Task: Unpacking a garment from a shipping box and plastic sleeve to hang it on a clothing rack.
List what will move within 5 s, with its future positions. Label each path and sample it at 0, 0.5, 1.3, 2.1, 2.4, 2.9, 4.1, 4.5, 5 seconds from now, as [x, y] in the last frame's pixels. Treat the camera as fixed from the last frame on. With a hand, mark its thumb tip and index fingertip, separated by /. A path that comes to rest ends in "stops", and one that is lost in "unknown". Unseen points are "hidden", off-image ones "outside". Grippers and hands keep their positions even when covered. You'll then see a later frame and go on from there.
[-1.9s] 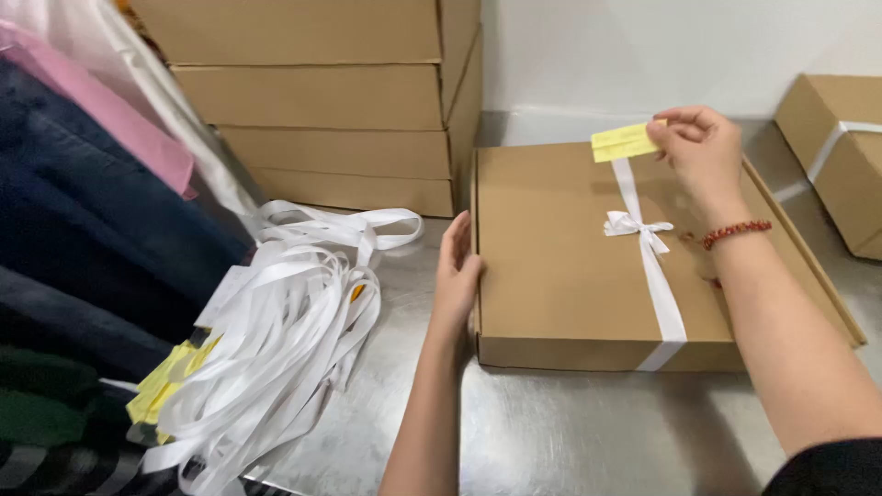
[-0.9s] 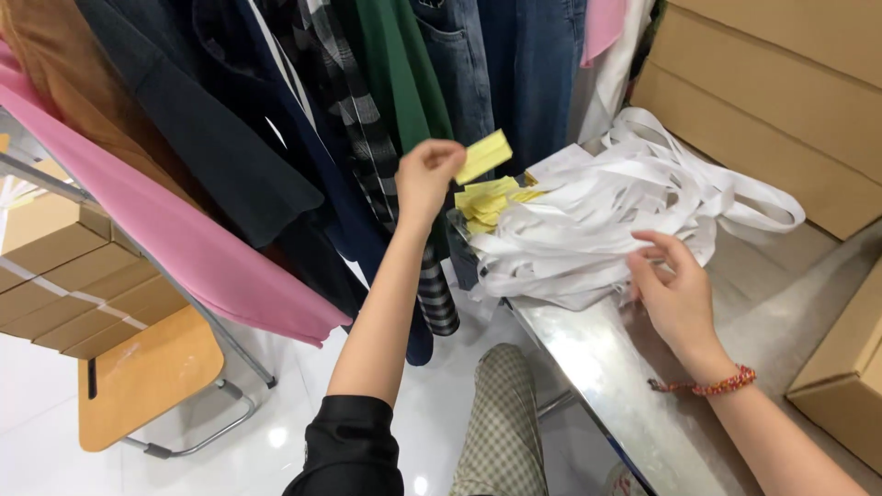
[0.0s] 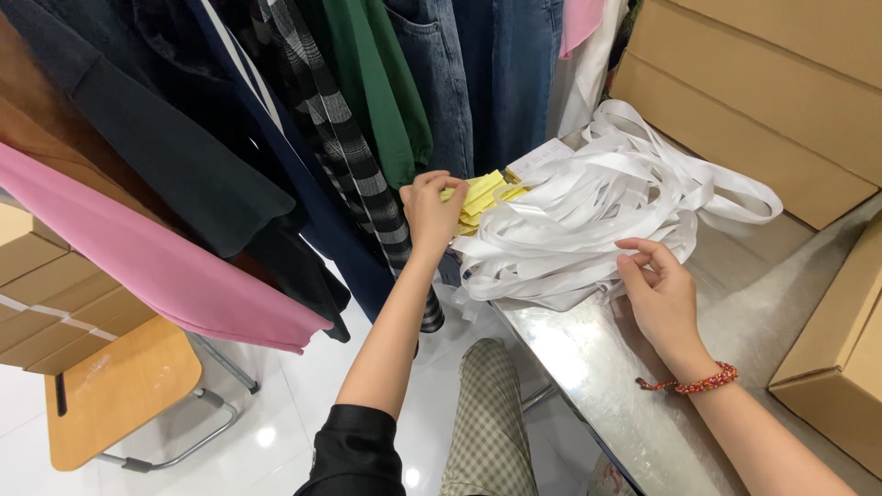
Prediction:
left hand: [463, 187]/[462, 188] [643, 187]/[651, 168] outside outside outside outside outside outside outside
right hand: [623, 264]/[618, 246] [669, 271]/[678, 263] outside outside outside outside outside outside outside

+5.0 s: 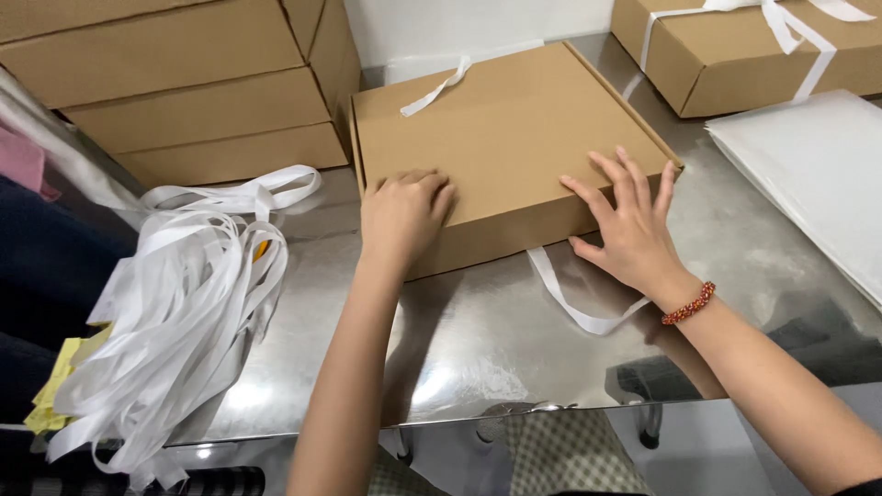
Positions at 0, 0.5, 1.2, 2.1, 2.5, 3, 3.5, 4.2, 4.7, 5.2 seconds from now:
white ribbon: [586, 320] [586, 320] [586, 320] [807, 98] [357, 205] [466, 204] [467, 211] [481, 199] [352, 303] [317, 381]
brown cardboard shipping box: [503, 154] [503, 154] [508, 155] [517, 173] [522, 161] [499, 165] [500, 162] [497, 161] [490, 174] [490, 174]
left hand: [454, 190]/[446, 183] [368, 204]/[357, 201] [361, 200]/[358, 189] [378, 237]/[372, 215] [377, 238]/[367, 215] [381, 231]/[370, 212] [377, 230]/[365, 207] [375, 223]/[358, 207] [297, 220]/[354, 181] [358, 324]/[334, 275]
right hand: [576, 240]/[566, 175] [554, 245]/[555, 181] [544, 254]/[577, 247] [844, 24]/[817, 34] [321, 296]/[314, 294] [597, 143]/[602, 83] [546, 108]/[544, 117] [532, 129]/[532, 139] [367, 204]/[360, 237] [299, 235]/[282, 245]

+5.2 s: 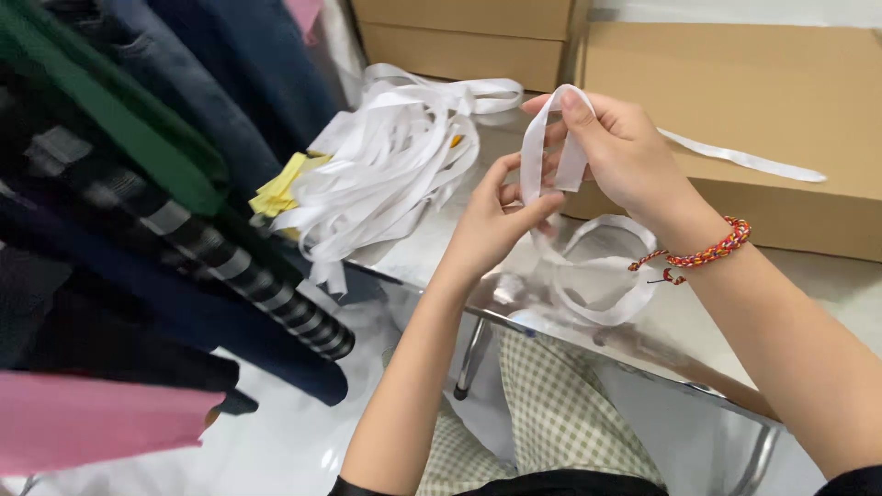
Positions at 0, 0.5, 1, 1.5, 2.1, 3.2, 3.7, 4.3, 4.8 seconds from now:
white ribbon: [551, 214] [151, 371] [95, 478] [223, 445] [233, 418] [283, 434] [295, 399] [324, 339] [419, 151]
left hand: [555, 206]/[539, 162] outside outside [140, 469]/[191, 432] [130, 493]/[162, 427] [330, 467]/[330, 457] [321, 483]/[334, 475] [270, 490]/[224, 422] [335, 250]/[347, 246]
right hand: [568, 99]/[529, 112] [70, 411]/outside outside [250, 469]/[173, 429] outside/[237, 488] [217, 475]/[206, 467] [223, 369]/[223, 383] [315, 264]/[340, 279] [471, 45]/[483, 72]

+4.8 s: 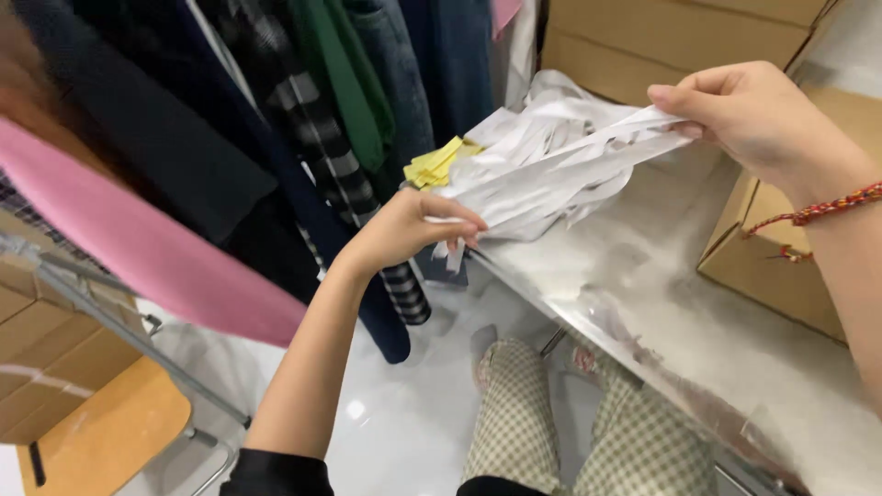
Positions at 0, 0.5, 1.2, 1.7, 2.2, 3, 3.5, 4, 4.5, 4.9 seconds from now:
white ribbon: [565, 172] [629, 112] [589, 137] stops
brown cardboard shipping box: [806, 234] [806, 234] [806, 234] [806, 234] [806, 234] [806, 234] [806, 234] [806, 234] [806, 234] outside
left hand: [472, 231]/[480, 232] [562, 90]/[562, 82] [672, 180]/[670, 165] [746, 227]/[728, 209] [739, 212]/[735, 202] [753, 265]/[739, 227] [749, 260]/[756, 250] [722, 239]/[741, 235] [750, 278]/[758, 255] [738, 280]/[731, 241]
right hand: [661, 95]/[662, 121] [702, 132]/[702, 106] [813, 273]/[811, 244] [771, 338]/[835, 273] [779, 331]/[822, 278] [759, 336]/[805, 283] [851, 351]/outside [878, 366]/outside [794, 365]/[818, 323] outside

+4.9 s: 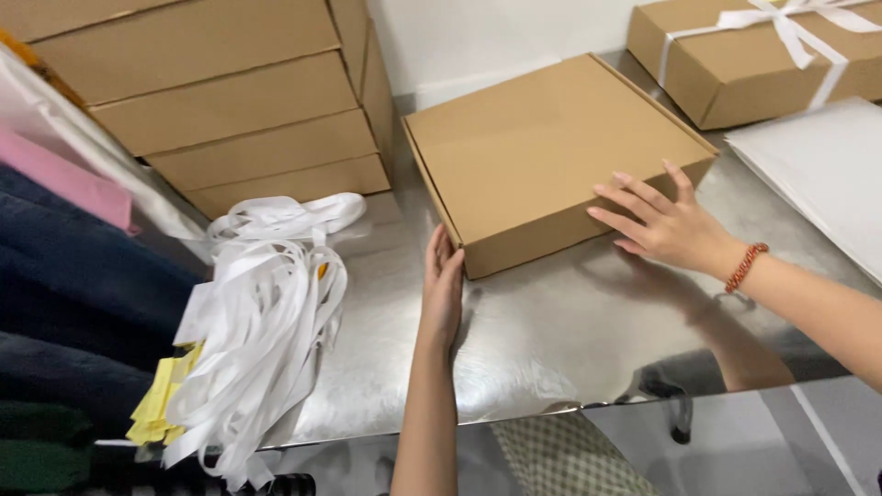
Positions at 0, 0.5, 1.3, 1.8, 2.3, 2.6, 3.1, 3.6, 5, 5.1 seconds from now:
brown cardboard shipping box: [551, 158] [560, 149] [579, 187] [544, 228] [562, 236] [554, 207] [542, 214] [531, 223] [550, 212] [549, 226]
left hand: [464, 252]/[441, 224] [455, 246]/[445, 221] [407, 263]/[400, 234] [403, 304]/[372, 271] [394, 290]/[381, 269] [407, 300]/[400, 275] [407, 318]/[398, 285] [420, 305]/[419, 270] [429, 290]/[428, 221] [419, 283]/[436, 225]
right hand: [616, 231]/[588, 207] [602, 202]/[548, 226] [622, 268]/[585, 256] [583, 349]/[561, 324] [657, 231]/[601, 226] [572, 37]/outside [473, 32]/outside [625, 210]/[626, 176] [541, 128]/[537, 80] [564, 122]/[554, 66]

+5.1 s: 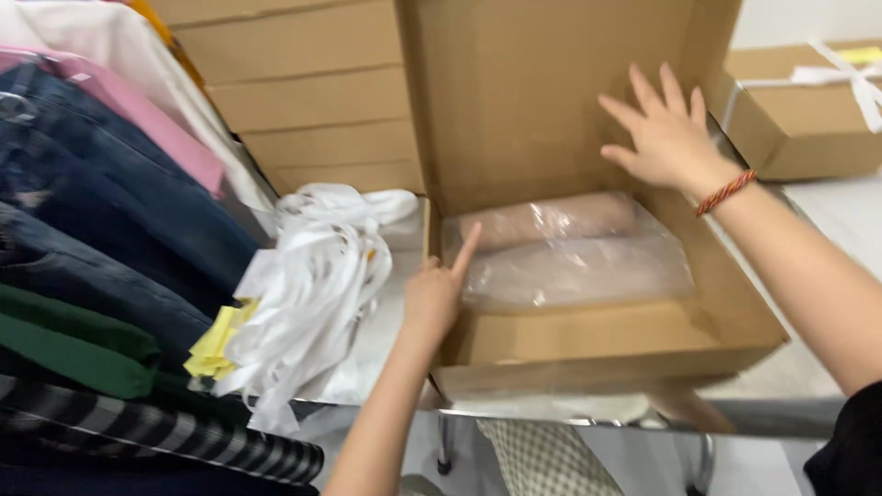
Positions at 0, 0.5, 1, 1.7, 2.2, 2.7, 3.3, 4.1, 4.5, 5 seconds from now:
clear plastic sleeve with pinkish garment: [568, 251] [570, 238] [559, 219] [558, 204] [619, 205] [637, 169] [672, 182] [750, 218] [719, 245] [673, 273]
left hand: [448, 280]/[472, 228] [456, 249]/[424, 196] [440, 205]/[409, 163] [464, 210]/[429, 157] [473, 190]/[418, 120] [395, 142]/[419, 131] [488, 131]/[523, 33] [495, 175]/[486, 93] [503, 188]/[486, 99] [498, 186]/[494, 168]
right hand: [607, 150]/[605, 98] [670, 286]/[677, 235] [692, 212]/[695, 208] [670, 183]/[706, 131] [776, 115]/[756, 97] outside/[841, 4] outside [515, 187]/[501, 169] [488, 177]/[497, 172] [485, 163]/[504, 159]

